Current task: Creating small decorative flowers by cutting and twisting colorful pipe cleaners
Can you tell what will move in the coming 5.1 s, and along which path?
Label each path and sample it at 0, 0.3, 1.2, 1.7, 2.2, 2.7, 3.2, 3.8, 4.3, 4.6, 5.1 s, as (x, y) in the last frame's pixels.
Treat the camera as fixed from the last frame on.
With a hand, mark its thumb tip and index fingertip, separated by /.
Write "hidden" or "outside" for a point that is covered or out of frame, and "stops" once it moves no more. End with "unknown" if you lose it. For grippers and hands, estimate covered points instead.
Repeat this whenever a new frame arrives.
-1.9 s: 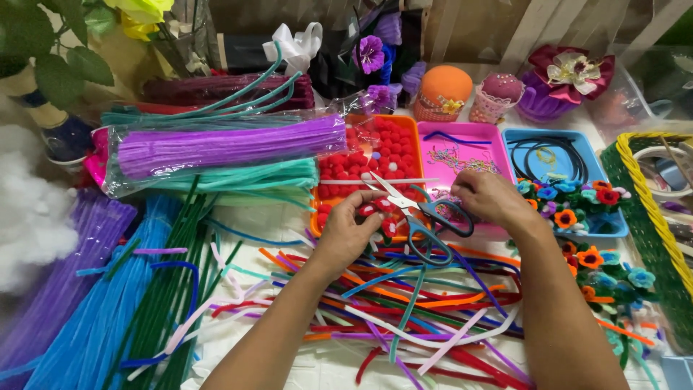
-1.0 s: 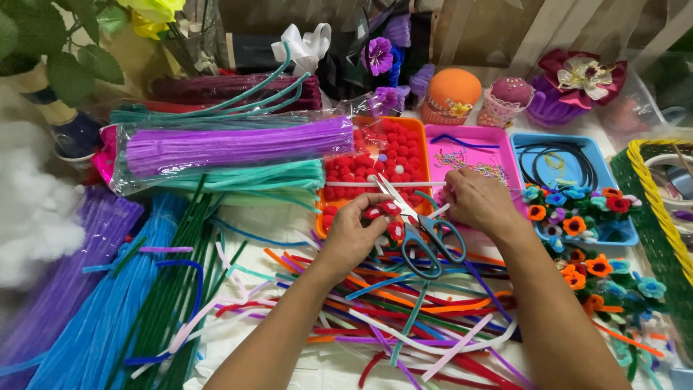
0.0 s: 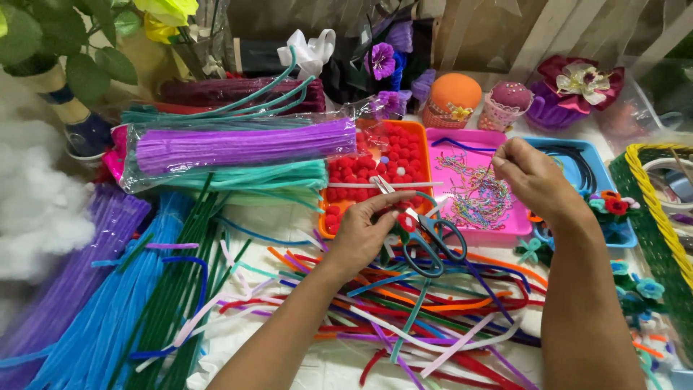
small red pipe-cleaner flower bouquet: (400, 224) (434, 248) (405, 225) (404, 225) (406, 213) (409, 219) (414, 220) (412, 224) (408, 219) (410, 220) (417, 229)
small metal pin: (489, 167) (444, 200) (415, 210) (420, 206) (426, 201) (457, 180) (424, 194) (419, 196) (415, 202) hidden hidden
left hand: (399, 213)/(415, 192) (436, 217)/(455, 215) (416, 217)/(418, 212) (409, 220)/(412, 215) (418, 221)/(425, 202) (416, 229)/(420, 192) (411, 221)/(418, 197) (411, 214)/(410, 193) (406, 213)/(407, 200) (404, 217)/(409, 204) (405, 226)/(412, 217)
right hand: (495, 162)/(500, 173) (454, 191)/(453, 195) (418, 211)/(415, 205) (413, 207)/(408, 212) (438, 188)/(426, 192) (462, 181)/(453, 187) (434, 202)/(421, 205) (428, 197)/(419, 204) (421, 205)/(416, 211) (425, 207)/(419, 215) (431, 218)/(425, 224)

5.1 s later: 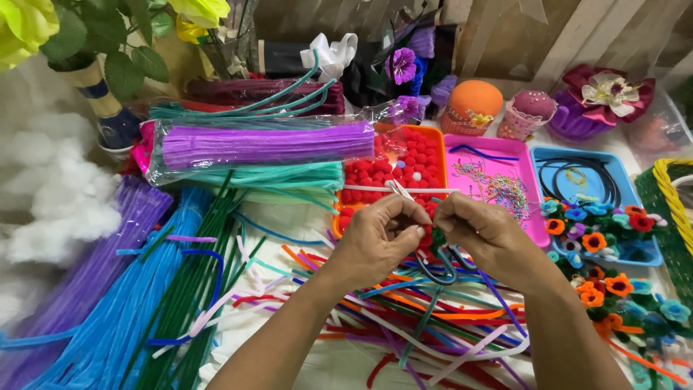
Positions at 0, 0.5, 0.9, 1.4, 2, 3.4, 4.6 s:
small red pipe-cleaner flower bouquet: (431, 235) (431, 232) (431, 229) (422, 205) (424, 207) (425, 228) (420, 221)
left hand: (420, 232)/(427, 223) (426, 233)/(431, 218) (427, 229)/(428, 219) (428, 217)/(425, 211) (427, 218)/(428, 212) (416, 215)/(418, 212) (422, 226)/(419, 206)
right hand: (446, 225)/(440, 231) (444, 226)/(443, 234) (444, 220)/(443, 231) (438, 213)/(435, 217) (444, 213)/(439, 219) (437, 222)/(426, 221) (438, 216)/(434, 215)

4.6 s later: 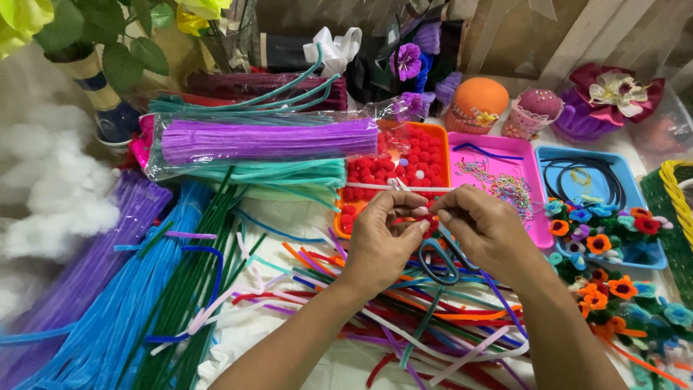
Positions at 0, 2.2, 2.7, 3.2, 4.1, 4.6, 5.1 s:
small red pipe-cleaner flower bouquet: (423, 220) (426, 241) (431, 246) (439, 251) (438, 222) (436, 232) (432, 223)
left hand: (425, 225)/(422, 204) (421, 220)/(420, 207) (427, 227)/(428, 223) (436, 256)/(437, 246) (426, 233)/(432, 227) (423, 228)/(424, 225) (421, 225)/(428, 217)

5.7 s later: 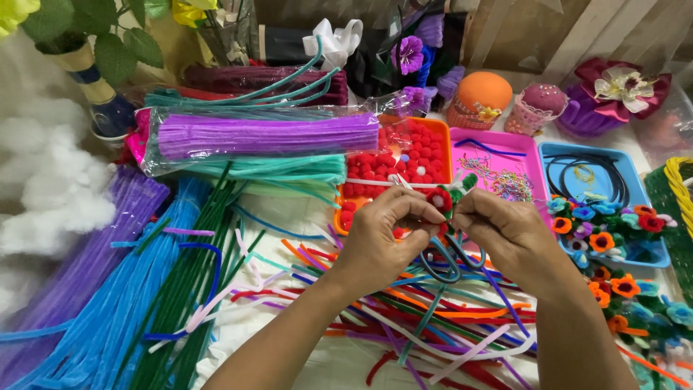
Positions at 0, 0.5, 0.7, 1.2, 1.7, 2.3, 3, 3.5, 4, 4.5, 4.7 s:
small red pipe-cleaner flower bouquet: (447, 202) (452, 193) (453, 192) (455, 192) (448, 199) (438, 194) (442, 214) (449, 230) (452, 244) (457, 226) (458, 221)
left hand: (428, 228)/(442, 220) (437, 225)/(442, 221) (437, 228)/(440, 223) (439, 230)/(441, 225) (437, 227)/(439, 225) (433, 224)/(441, 217) (441, 225)/(438, 210) (434, 220)/(429, 208) (435, 229)/(434, 218) (442, 232)/(441, 218) (449, 236)/(443, 222)
right hand: (464, 222)/(460, 229) (466, 217)/(471, 233) (466, 218)/(475, 235) (464, 221)/(465, 237) (460, 222)/(466, 239) (459, 230)/(461, 230) (465, 231)/(462, 243) (469, 225)/(469, 231) (469, 224)/(458, 227) (480, 215)/(479, 232) (482, 222)/(488, 237)

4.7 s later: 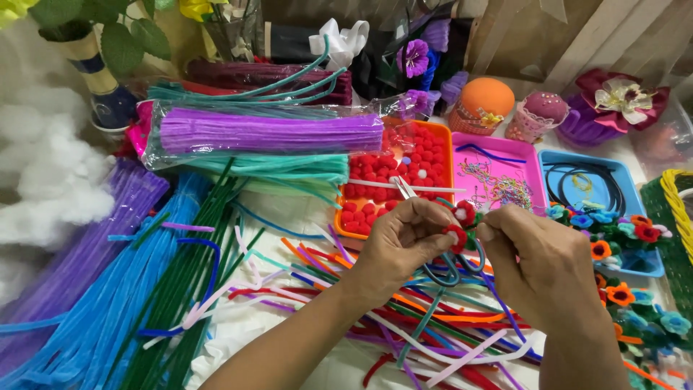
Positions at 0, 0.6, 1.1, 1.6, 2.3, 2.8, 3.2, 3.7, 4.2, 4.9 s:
small red pipe-cleaner flower bouquet: (461, 224) (459, 201) (460, 199) (462, 199) (455, 196) (457, 197) (459, 201) (458, 199) (453, 196) (452, 202)
left hand: (453, 239)/(446, 225) (442, 243)/(451, 247) (442, 255)/(451, 260) (441, 259)/(451, 263) (440, 253)/(448, 257) (440, 253)/(450, 260) (448, 253)/(452, 262) (446, 254)/(452, 261) (440, 248)/(450, 256) (445, 243)/(453, 237)
right hand: (486, 226)/(491, 242) (486, 234)/(500, 251) (481, 235)/(488, 251) (478, 239)/(486, 256) (486, 238)/(483, 249) (482, 238)/(476, 253) (483, 239)/(489, 255) (485, 240)/(480, 249) (480, 237)/(481, 253) (481, 242)/(478, 250)

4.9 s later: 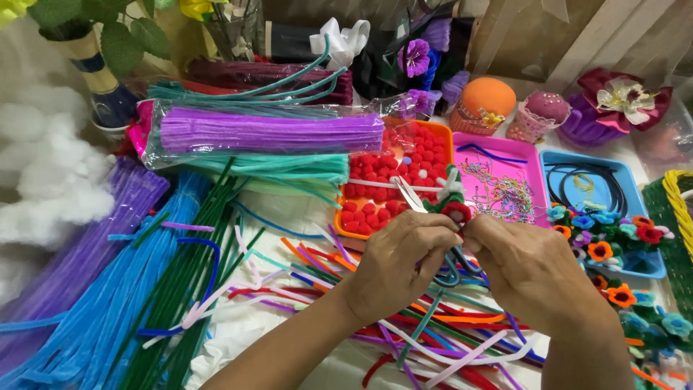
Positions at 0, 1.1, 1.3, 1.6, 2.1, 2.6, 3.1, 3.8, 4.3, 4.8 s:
small red pipe-cleaner flower bouquet: (452, 203) (456, 208) (454, 206) (449, 206) (443, 209) (445, 208) (445, 206) (440, 207) (434, 202) (432, 209)
left hand: (445, 244)/(453, 239) (444, 246)/(448, 245) (442, 241)/(445, 241) (437, 235)/(440, 236) (437, 232)/(436, 232) (446, 227)/(450, 208) (445, 230)/(445, 221) (439, 228)/(445, 219) (431, 219)/(439, 215) (420, 215)/(430, 209)
right hand: (481, 243)/(478, 251) (484, 239)/(482, 239) (479, 240)/(477, 235) (482, 233)/(478, 236) (467, 232)/(467, 233) (467, 229)/(465, 233) (467, 228)/(463, 231) (458, 229)/(456, 237) (451, 221)/(441, 226) (445, 221)/(443, 215)

